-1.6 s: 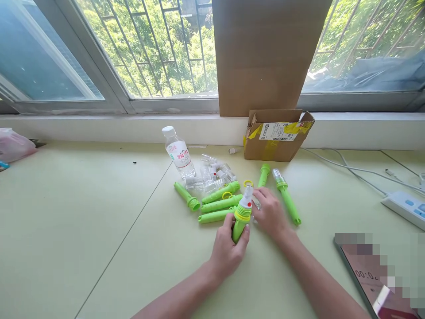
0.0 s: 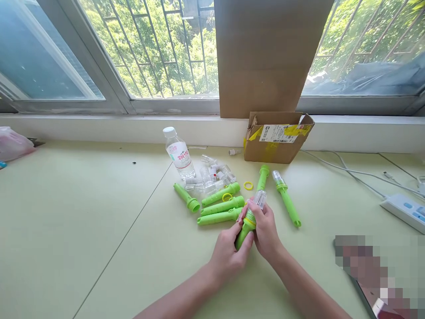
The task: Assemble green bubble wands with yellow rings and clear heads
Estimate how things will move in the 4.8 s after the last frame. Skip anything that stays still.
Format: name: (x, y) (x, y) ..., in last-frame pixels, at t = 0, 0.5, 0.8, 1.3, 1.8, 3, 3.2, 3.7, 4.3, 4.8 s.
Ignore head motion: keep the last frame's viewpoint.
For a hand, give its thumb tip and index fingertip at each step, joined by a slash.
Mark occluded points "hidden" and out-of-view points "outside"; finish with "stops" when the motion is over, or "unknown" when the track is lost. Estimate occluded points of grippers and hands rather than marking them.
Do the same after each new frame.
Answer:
green wand handle with white insert: (248, 228) (255, 231) (252, 228) (254, 231) (250, 241) (263, 254) (258, 250) (254, 238) (260, 244) (254, 222)
clear plastic wand head: (259, 200) (270, 209) (267, 207) (271, 211) (269, 210) (282, 221) (287, 227) (273, 208) (277, 202) (275, 199)
left hand: (253, 236)/(255, 224) (258, 238)/(250, 250) (256, 233)/(251, 245) (258, 236)/(251, 249) (254, 229)/(258, 247) (269, 283)/(256, 275) (254, 261)/(252, 263) (258, 257)/(249, 257) (279, 270)/(258, 265) (256, 231)/(250, 236)
right hand: (252, 200)/(248, 210) (259, 207)/(259, 211) (271, 205)/(253, 199) (259, 213)/(254, 210) (260, 215)/(257, 216) (263, 218)/(273, 234) (265, 218)/(273, 236) (254, 208)/(265, 220) (260, 208)/(270, 214) (258, 197)/(267, 208)

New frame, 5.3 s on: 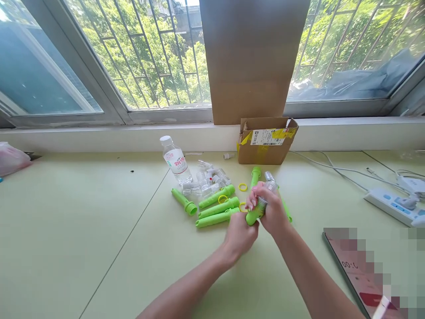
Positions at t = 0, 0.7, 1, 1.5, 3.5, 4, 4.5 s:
green wand handle with white insert: (254, 214) (251, 217) (255, 250) (245, 221) (261, 247) (271, 206) (265, 202)
clear plastic wand head: (269, 189) (262, 193) (256, 206) (253, 194) (264, 231) (269, 182) (258, 184)
left hand: (257, 225)/(252, 227) (263, 225)/(259, 225) (278, 273)/(259, 273) (261, 225)/(256, 220) (268, 255)/(267, 242) (264, 246)/(259, 244) (261, 243)/(259, 245)
right hand: (253, 190)/(261, 199) (243, 194)/(249, 207) (241, 222)/(255, 223) (236, 196)/(241, 212) (246, 240)/(250, 218) (265, 212)/(271, 198) (267, 213)/(270, 195)

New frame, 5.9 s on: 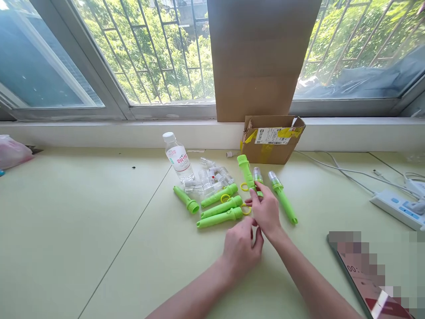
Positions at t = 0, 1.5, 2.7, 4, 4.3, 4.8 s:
green wand handle: (247, 174) (245, 219) (246, 218) (256, 215) stops
yellow ring: (246, 209) (256, 210) (259, 211) (262, 206) stops
left hand: (256, 230)/(256, 228) (252, 223)/(244, 206) (251, 222)/(245, 205) (247, 221)/(253, 205) stops
right hand: (253, 190)/(253, 182) (259, 210)/(257, 207) (262, 210)/(260, 206) (264, 208)/(257, 202) (268, 206)/(258, 202) (261, 209)/(258, 199)

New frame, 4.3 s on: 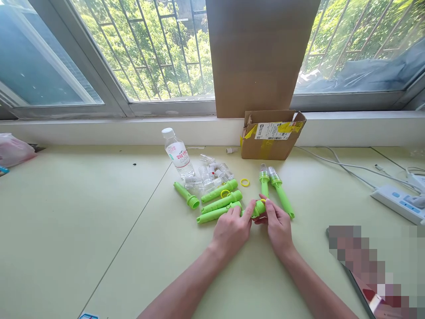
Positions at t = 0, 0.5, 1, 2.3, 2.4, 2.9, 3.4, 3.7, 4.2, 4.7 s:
green wand handle: (256, 210) (256, 211) (256, 212) (256, 211) (256, 211) (255, 213) (252, 216) (252, 215) (247, 220) (254, 213)
left hand: (247, 216)/(254, 201) (247, 217)/(254, 201) (247, 218)/(253, 202) (248, 217)/(252, 202) (248, 218)/(252, 202) (252, 220)/(253, 203) (261, 218)/(259, 204) (260, 216)/(255, 211) (256, 213)/(254, 212) (259, 219)/(252, 217)
right hand: (267, 201)/(258, 197) (260, 205)/(257, 195) (255, 209)/(255, 196) (255, 211)/(266, 210) (255, 211)/(266, 211) (254, 212)/(267, 214) (257, 210)/(267, 210) (256, 210)/(267, 210) (255, 212)/(266, 209) (260, 207)/(273, 204)

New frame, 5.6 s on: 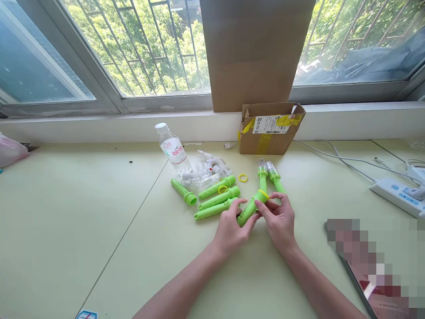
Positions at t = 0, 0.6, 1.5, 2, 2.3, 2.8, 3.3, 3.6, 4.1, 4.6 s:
left hand: (258, 215)/(251, 209) (255, 211)/(245, 212) (249, 204)/(253, 218) (259, 214)/(253, 214) (254, 211)/(252, 215) (258, 213)/(255, 217) (254, 210)/(249, 217) (257, 213)/(249, 217) (253, 208)/(249, 218) (259, 216)/(247, 219)

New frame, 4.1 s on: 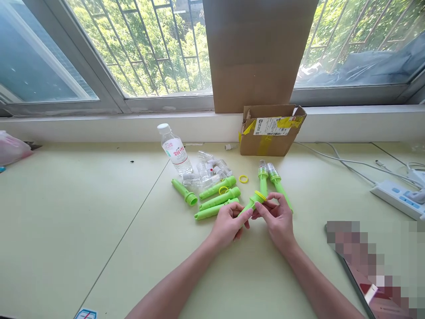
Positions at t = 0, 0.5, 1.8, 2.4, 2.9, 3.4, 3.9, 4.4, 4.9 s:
left hand: (254, 209)/(249, 219) (260, 217)/(247, 220) (257, 213)/(257, 219) (252, 209)/(253, 220) (260, 217)/(249, 215) (255, 211)/(255, 218) (256, 211)/(245, 211) (255, 210)/(254, 216) (250, 207)/(250, 221)

